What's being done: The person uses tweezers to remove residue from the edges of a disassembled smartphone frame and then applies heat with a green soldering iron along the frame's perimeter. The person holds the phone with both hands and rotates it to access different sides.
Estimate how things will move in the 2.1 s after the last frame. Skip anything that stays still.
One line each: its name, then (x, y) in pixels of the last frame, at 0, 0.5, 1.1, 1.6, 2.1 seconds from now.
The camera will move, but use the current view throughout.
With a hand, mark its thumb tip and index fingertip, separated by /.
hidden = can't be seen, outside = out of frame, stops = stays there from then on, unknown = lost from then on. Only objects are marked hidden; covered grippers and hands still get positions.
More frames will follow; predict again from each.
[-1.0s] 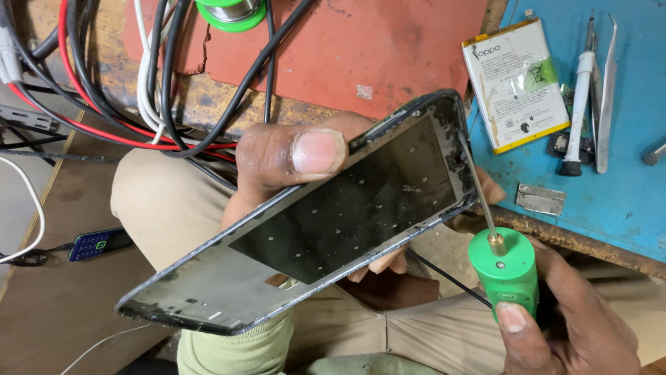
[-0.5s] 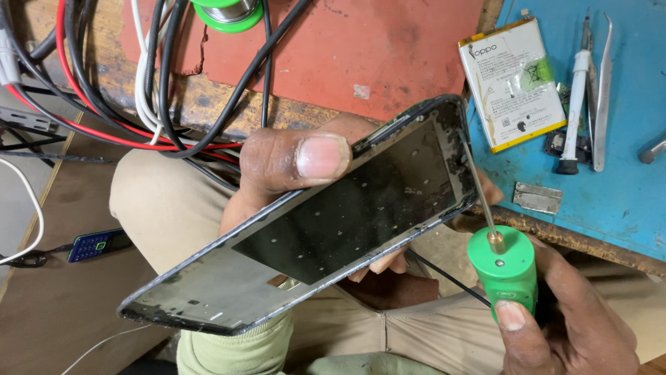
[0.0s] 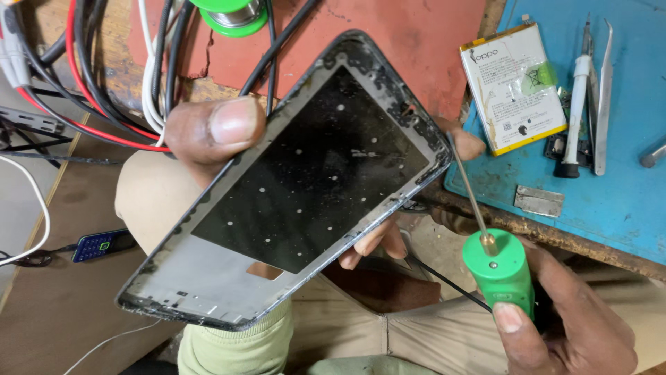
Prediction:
disassembled smartphone frame: (291, 193) (365, 220) (404, 220) (399, 215) (410, 222)
right hand: (504, 290)/(527, 233) (508, 301)/(522, 245) (503, 305)/(519, 247) stops

